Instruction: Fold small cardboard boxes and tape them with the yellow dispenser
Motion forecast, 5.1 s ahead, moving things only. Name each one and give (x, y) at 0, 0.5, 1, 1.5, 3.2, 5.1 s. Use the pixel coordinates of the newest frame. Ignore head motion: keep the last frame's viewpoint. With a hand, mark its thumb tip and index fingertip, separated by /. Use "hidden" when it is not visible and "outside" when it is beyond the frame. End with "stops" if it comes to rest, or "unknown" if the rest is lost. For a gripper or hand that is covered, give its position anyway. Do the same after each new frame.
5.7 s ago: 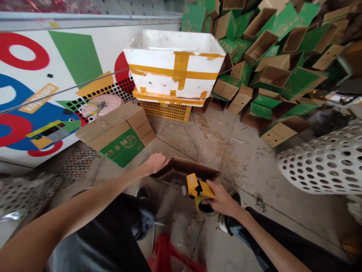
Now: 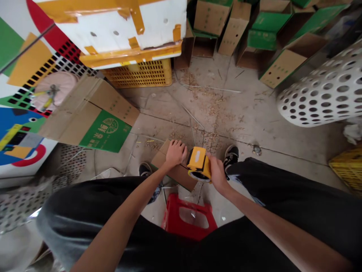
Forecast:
small brown cardboard box: (176, 167) (177, 168) (179, 171) (177, 168) (185, 175) (181, 173)
yellow tape dispenser: (199, 164) (190, 166) (188, 164) (178, 171) (183, 168) (180, 166)
left hand: (185, 147)/(185, 149) (175, 149)/(174, 140) (165, 153)/(167, 151) (167, 156)/(168, 151) (178, 163)/(175, 164) (170, 160)/(173, 160)
right hand: (208, 151)/(206, 165) (202, 159)/(201, 171) (198, 158)/(196, 165) (190, 162)/(190, 165) (197, 162)/(194, 169) (194, 160)/(193, 167)

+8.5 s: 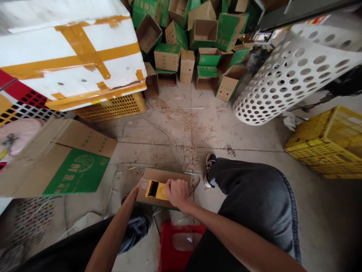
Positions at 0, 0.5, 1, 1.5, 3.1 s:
yellow tape dispenser: (157, 190) (158, 189) (156, 188) (157, 186) (168, 190)
right hand: (169, 181)/(171, 187) (169, 180)/(170, 186) (166, 178)/(169, 183) (158, 180)/(170, 183) (176, 199)/(176, 186)

